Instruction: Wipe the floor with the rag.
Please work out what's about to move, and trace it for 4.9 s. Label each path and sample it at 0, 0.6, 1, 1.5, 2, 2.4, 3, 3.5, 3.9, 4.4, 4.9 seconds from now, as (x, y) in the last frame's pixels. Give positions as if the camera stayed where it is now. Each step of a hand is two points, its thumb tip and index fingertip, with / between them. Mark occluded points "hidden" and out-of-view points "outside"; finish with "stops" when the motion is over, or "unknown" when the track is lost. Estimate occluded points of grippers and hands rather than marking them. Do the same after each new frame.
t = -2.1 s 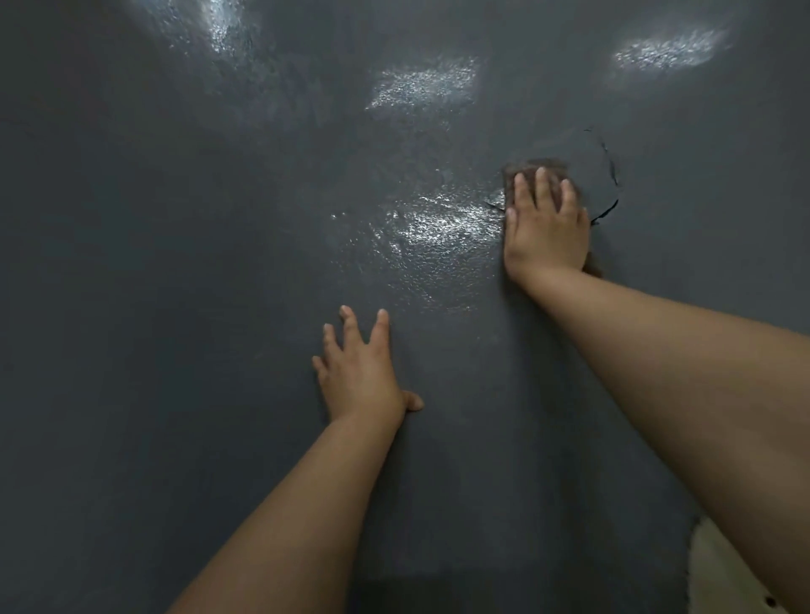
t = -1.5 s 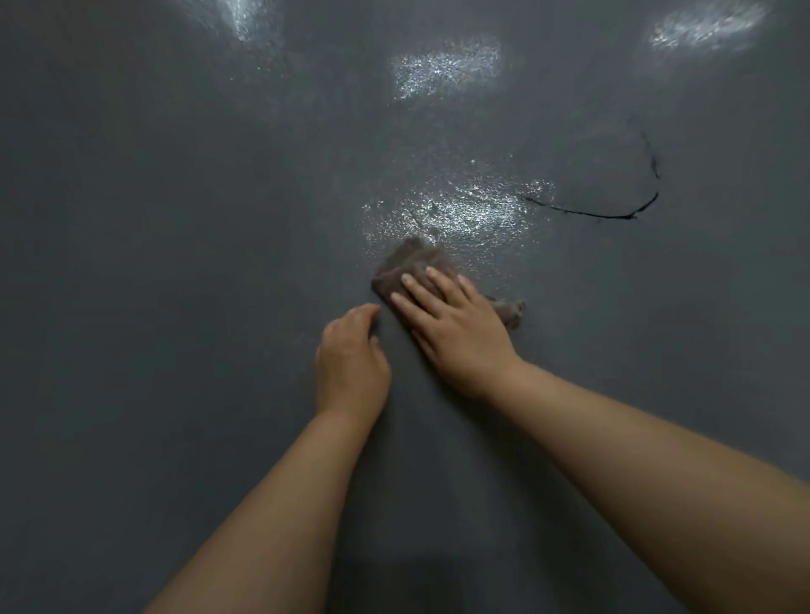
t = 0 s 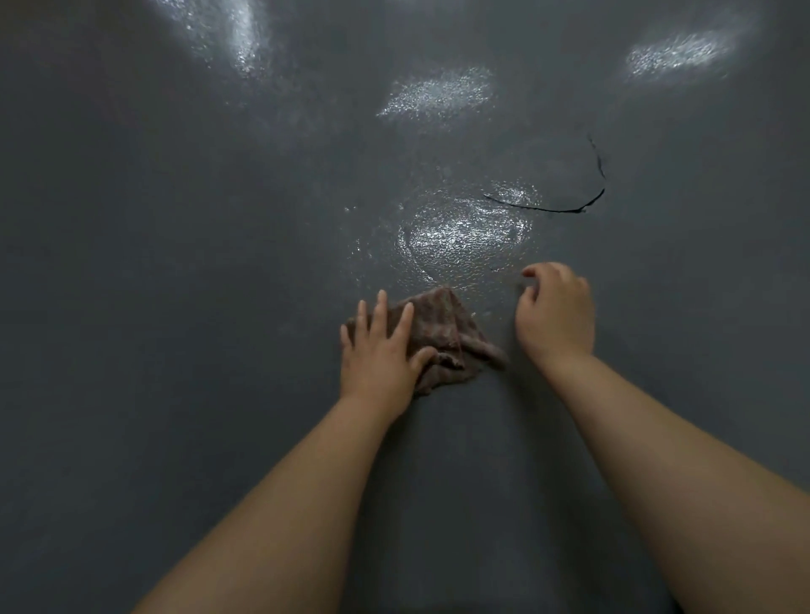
brown rag: (424, 339) (492, 297) (360, 209) (464, 176) (348, 279) (362, 339) (381, 304) (292, 218) (283, 204) (188, 258) (120, 374)
left hand: (426, 340)/(407, 295) (535, 319)/(536, 269) (364, 216)/(321, 188) (473, 187)/(466, 147) (368, 293)/(335, 254) (386, 364)/(361, 314) (418, 334)/(405, 283) (311, 226)/(287, 194) (317, 211)/(300, 175) (215, 256)/(185, 230) (156, 356)/(116, 346)
right hand: (537, 288)/(529, 270) (547, 218)/(558, 206) (490, 232)/(499, 227) (488, 245)/(514, 221) (450, 254)/(460, 225) (393, 300)/(403, 264) (406, 289)/(417, 257) (353, 235)/(363, 203) (335, 248)/(347, 215) (269, 286)/(277, 248) (304, 313)/(306, 276)

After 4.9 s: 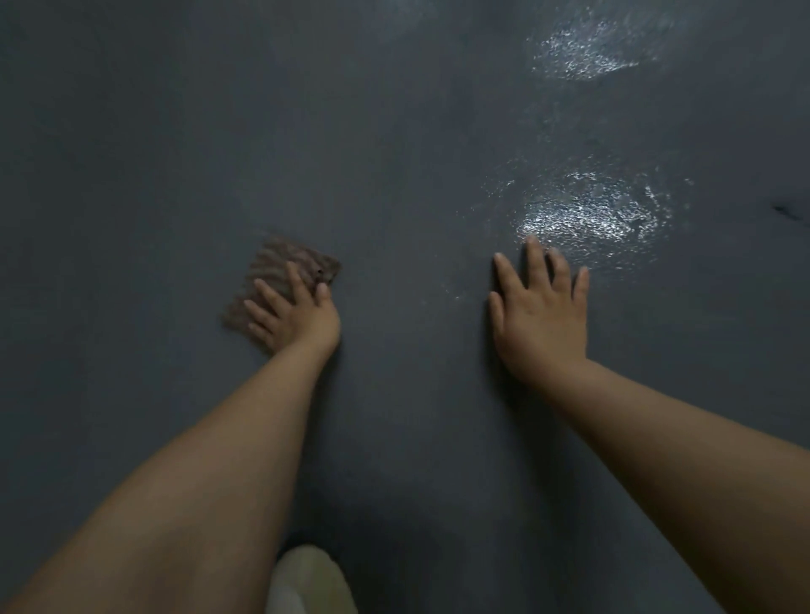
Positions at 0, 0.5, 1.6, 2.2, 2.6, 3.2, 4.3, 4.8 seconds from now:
brown rag: (283, 294) (403, 317) (216, 491) (382, 476) (428, 520) (426, 469) (427, 346) (702, 297)
left hand: (319, 286)/(284, 265) (422, 339)/(403, 292) (250, 467)/(209, 459) (404, 501)/(362, 454) (441, 552)/(442, 494) (360, 460)/(341, 413) (464, 500)/(398, 406) (469, 501)/(399, 403)
right hand: (492, 291)/(501, 248) (476, 338)/(485, 293) (436, 399)/(431, 353) (483, 408)/(480, 378) (481, 503)/(468, 452) (401, 529)/(394, 471) (390, 386)/(375, 345) (651, 307)/(665, 262)

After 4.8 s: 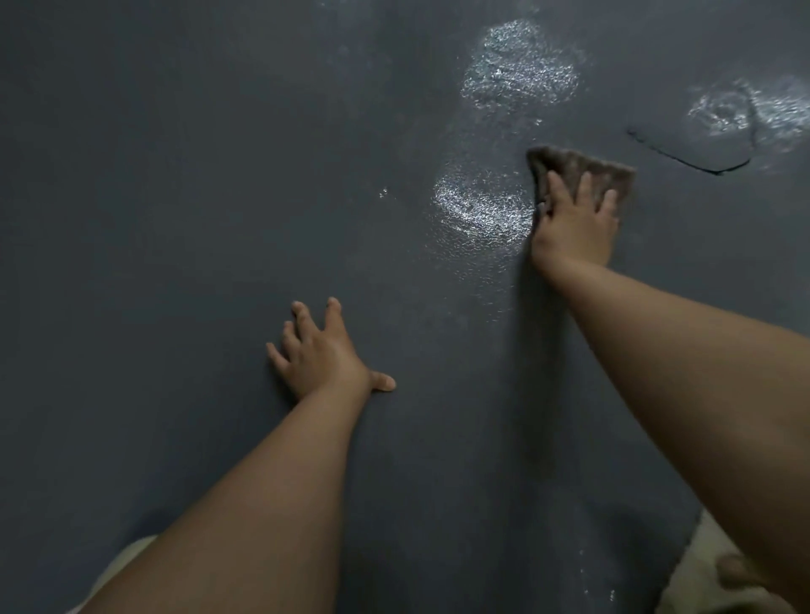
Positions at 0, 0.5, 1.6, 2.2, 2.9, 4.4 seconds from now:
brown rag: (578, 196) (422, 352) (356, 444) (389, 267) (335, 274) (248, 481)
left hand: (392, 379)/(328, 295) (384, 397)/(324, 293) (323, 531)/(250, 436) (323, 529)/(251, 438) (324, 529)/(242, 442) (188, 547)/(168, 496)
right hand: (542, 205)/(553, 171) (407, 401)/(391, 374) (350, 488)/(323, 454) (350, 281)/(352, 244) (316, 297)/(315, 258) (266, 529)/(254, 497)

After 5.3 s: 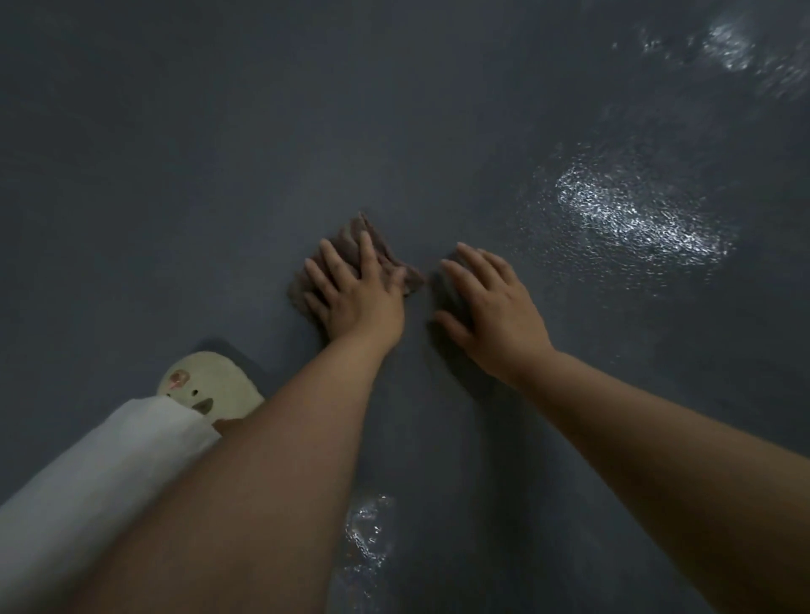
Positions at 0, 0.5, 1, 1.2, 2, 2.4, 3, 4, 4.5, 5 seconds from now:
brown rag: (354, 275) (532, 376) (560, 260) (631, 357) (765, 397) outside outside outside outside outside
left hand: (396, 267)/(356, 231) (578, 418)/(558, 377) (616, 271)/(603, 221) (692, 417)/(672, 386) (780, 407)/(802, 334) outside outside (721, 374)/(716, 317) (704, 418)/(670, 292) (698, 412)/(663, 290)
right hand: (437, 316)/(447, 275) (607, 273)/(605, 246) (741, 263)/(731, 243) (757, 249)/(739, 242) outside outside outside outside (747, 319)/(735, 265) outside

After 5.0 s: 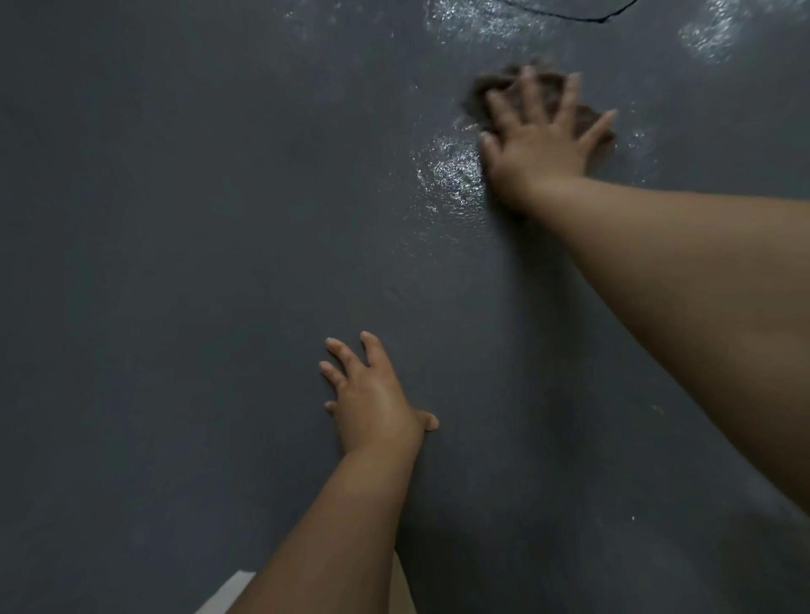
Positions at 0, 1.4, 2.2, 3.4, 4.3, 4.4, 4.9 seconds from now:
brown rag: (539, 116) (751, 259) (759, 318) outside outside outside outside
left hand: (434, 409)/(356, 323) (530, 456)/(515, 381) (622, 433)/(600, 354) outside outside outside (782, 449)/(805, 362)
right hand: (479, 133)/(492, 90) (687, 288)/(690, 240) (714, 355)/(708, 302) outside outside outside outside

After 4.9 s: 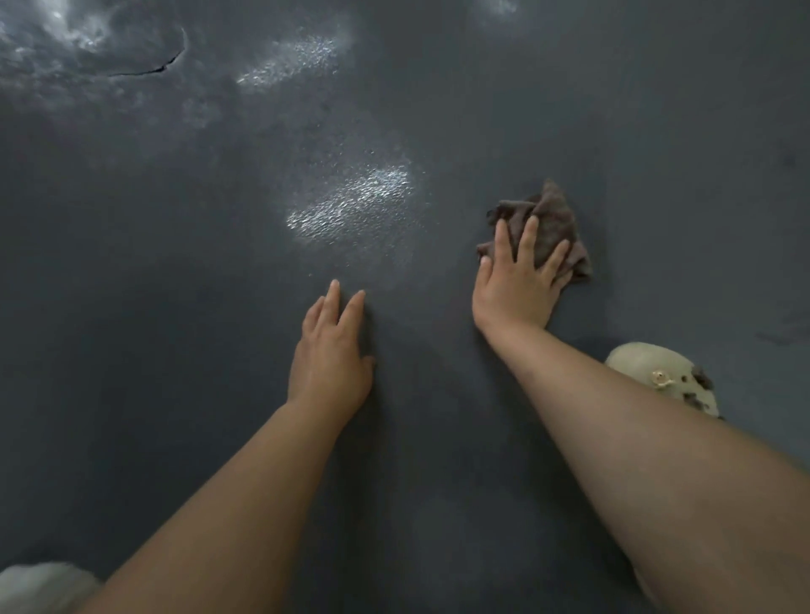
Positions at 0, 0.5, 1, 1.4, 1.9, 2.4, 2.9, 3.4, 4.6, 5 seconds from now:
brown rag: (537, 241) (296, 424) (369, 285) (190, 492) (208, 380) (42, 542) (54, 352) outside outside outside
left hand: (367, 350)/(355, 279) (245, 430)/(205, 372) (260, 495)/(195, 426) (175, 525)/(121, 477) (133, 580)/(91, 522) (59, 605)/outside outside outside outside outside
right hand: (482, 259)/(499, 221) (297, 491)/(290, 472) (334, 327)/(341, 282) (203, 562)/(178, 533) (184, 431)/(182, 383) (70, 585)/(39, 560) (42, 401)/(34, 358) outside outside (17, 557)/(6, 543)

